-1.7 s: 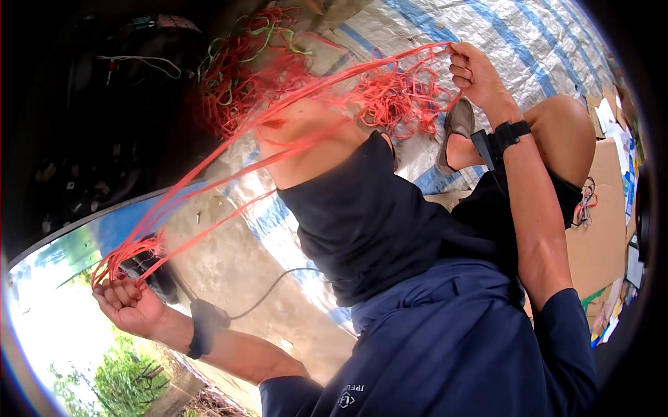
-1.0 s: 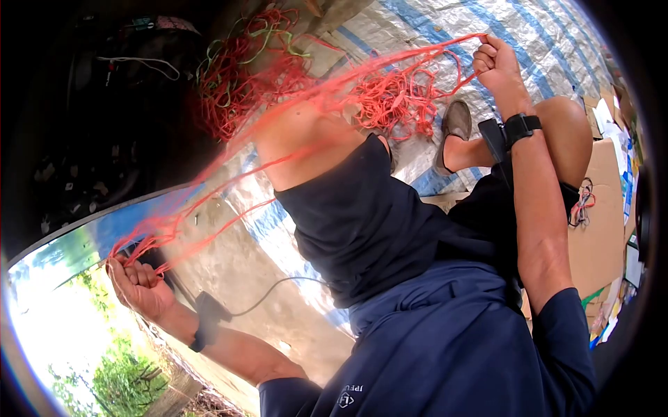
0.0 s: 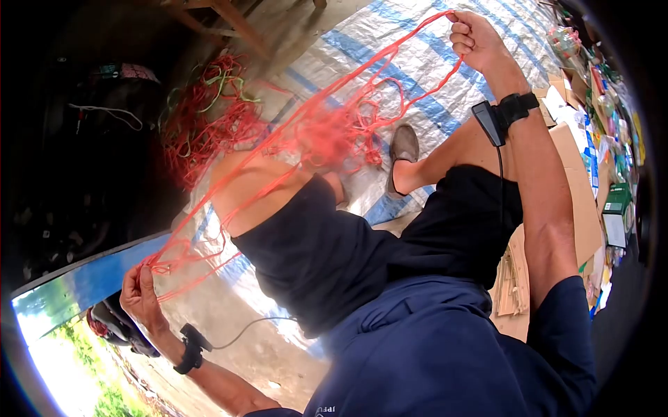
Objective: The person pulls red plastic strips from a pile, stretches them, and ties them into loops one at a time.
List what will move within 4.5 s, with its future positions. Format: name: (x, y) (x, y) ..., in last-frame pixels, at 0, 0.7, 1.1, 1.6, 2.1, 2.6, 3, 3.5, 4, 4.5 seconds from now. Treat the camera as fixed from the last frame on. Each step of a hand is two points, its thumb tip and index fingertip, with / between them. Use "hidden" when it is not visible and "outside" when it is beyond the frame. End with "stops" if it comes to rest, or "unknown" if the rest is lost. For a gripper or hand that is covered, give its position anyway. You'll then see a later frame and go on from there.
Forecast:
bunch of red plastic strips: (297, 115) (326, 79) (326, 111) (328, 171) (292, 175) (230, 191) (230, 190) (221, 196) (207, 207) (217, 204)
left hand: (142, 264)/(142, 261) (141, 251)/(143, 248) (120, 249)/(120, 244) (71, 261)/(74, 252) (70, 252)/(76, 245) (73, 245)/(81, 253) (71, 245)/(81, 251) (75, 244)/(84, 248) (92, 244)/(99, 237) (96, 260)/(100, 252)
right hand: (456, 8)/(447, 13) (489, 9)/(484, 17) (502, 40)/(498, 49) (502, 76)/(510, 83) (494, 83)/(498, 81) (474, 79)/(472, 72) (336, 158)/(336, 155) (302, 170)/(298, 165) (318, 157)/(316, 156) (298, 173)/(294, 173)

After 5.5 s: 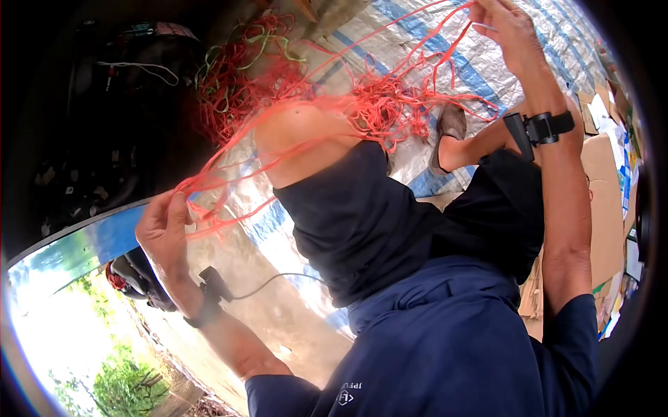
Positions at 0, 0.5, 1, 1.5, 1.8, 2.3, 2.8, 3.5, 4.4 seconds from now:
bunch of red plastic strips: (303, 115) (361, 88) (345, 82) (325, 85) (334, 78) (333, 83) (346, 82) (396, 99) (335, 110)
left hand: (180, 190)/(183, 189) (182, 194)/(190, 199) (164, 180)/(172, 176) (167, 160)/(173, 158) (164, 156)/(170, 152) (157, 155)/(163, 150) (165, 158)/(167, 151) (280, 159)/(275, 142) (151, 202)/(147, 196)

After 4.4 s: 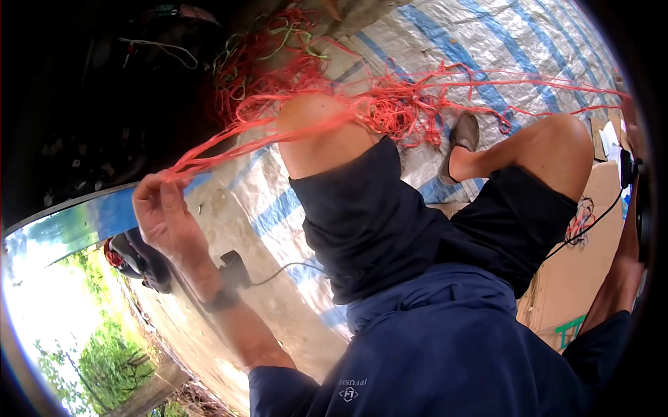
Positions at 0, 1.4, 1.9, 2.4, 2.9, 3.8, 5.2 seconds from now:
bunch of red plastic strips: (355, 109) (343, 139) (338, 154) (338, 165) (383, 128) (424, 100) (207, 45)
left hand: (165, 179)/(161, 173) (149, 186)/(150, 182) (148, 187)/(146, 182) (153, 189)/(152, 184) (170, 190)/(170, 186) (170, 186)/(171, 184) (64, 98)/(68, 95)
right hand: (470, 170)/(463, 168) (605, 140)/(603, 125) (611, 110)/(607, 98) (475, 177)/(483, 184) (579, 128)/(575, 152) (613, 100)/(608, 113) unknown

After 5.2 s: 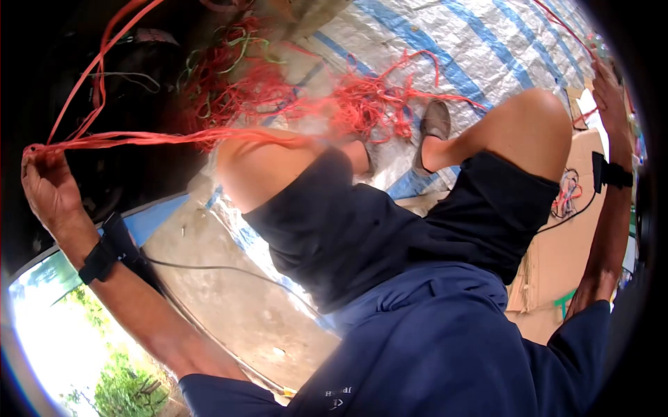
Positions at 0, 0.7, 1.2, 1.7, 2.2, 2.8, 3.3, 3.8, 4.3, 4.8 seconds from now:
bunch of red plastic strips: (136, 94) (214, 23) (229, 14) (322, 68) (378, 124) (441, 234) (448, 201) (455, 82) (452, 39) (436, 75)
left hand: (33, 152)/(36, 149) (32, 166)/(41, 165) (32, 191)/(37, 179) (70, 160)/(79, 140) (131, 161)/(144, 142) (439, 223)/(439, 206) (362, 246)/(366, 230) (250, 195)/(252, 205) (209, 142)/(217, 153) (266, 101)/(266, 104)
right hand: (600, 67)/(590, 60) (597, 67)/(588, 60) (594, 67)/(585, 60) (602, 74)/(594, 66) (609, 86)/(606, 77) (418, 274)/(398, 176) (478, 188)/(481, 210) (602, 81)/(581, 51) unknown

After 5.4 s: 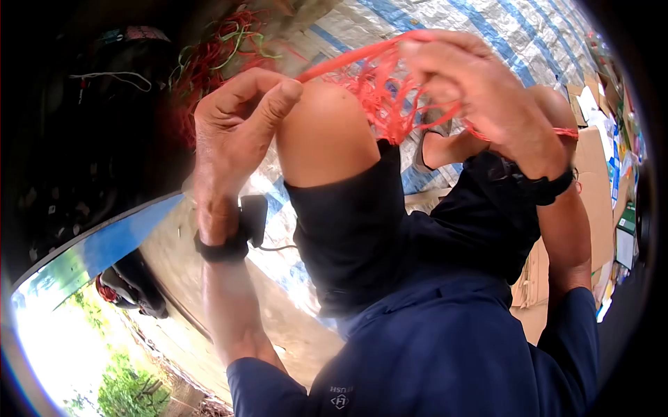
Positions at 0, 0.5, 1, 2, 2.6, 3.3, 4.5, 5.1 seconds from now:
bunch of red plastic strips: (391, 57) (457, 12) (500, 18) (583, 56) (605, 73) (602, 66) (459, 23) (462, 28)
left hand: (300, 81)/(299, 89) (261, 75)/(265, 89) (299, 99)/(300, 92) (260, 84)/(260, 81) (243, 76)/(248, 80) (203, 22)/(206, 19) (446, 33)/(443, 21) (383, 10)/(390, 24)
right hand: (411, 49)/(414, 69) (552, 13)/(558, 31) unknown

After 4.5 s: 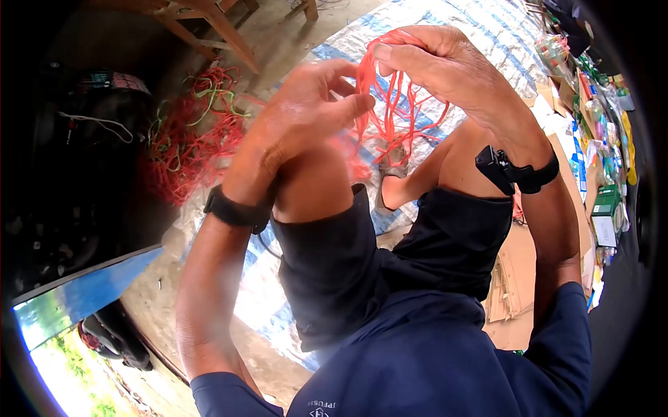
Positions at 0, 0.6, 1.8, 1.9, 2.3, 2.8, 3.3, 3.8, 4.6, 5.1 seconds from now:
bunch of red plastic strips: (381, 83) (385, 87) (364, 146) (358, 163) (366, 226) (397, 208) (385, 248) (382, 229) (442, 148) (429, 139)
left hand: (372, 94)/(372, 82) (322, 84)/(329, 94) (134, 318)/(137, 315) (142, 335)/(143, 335) (168, 313)/(158, 307) (326, 266)/(322, 246) (187, 291)/(188, 284) (171, 289)/(158, 278) (329, 211)/(336, 233) (163, 272)/(178, 277)
right hand: (385, 53)/(384, 65) (410, 52)/(410, 65) (496, 95)/(487, 89) (493, 97)/(486, 91) (480, 99)/(471, 93) (505, 87)/(494, 83) (514, 84)/(500, 79) (465, 152)/(454, 135) (501, 115)/(498, 117) (528, 118)/(529, 125)

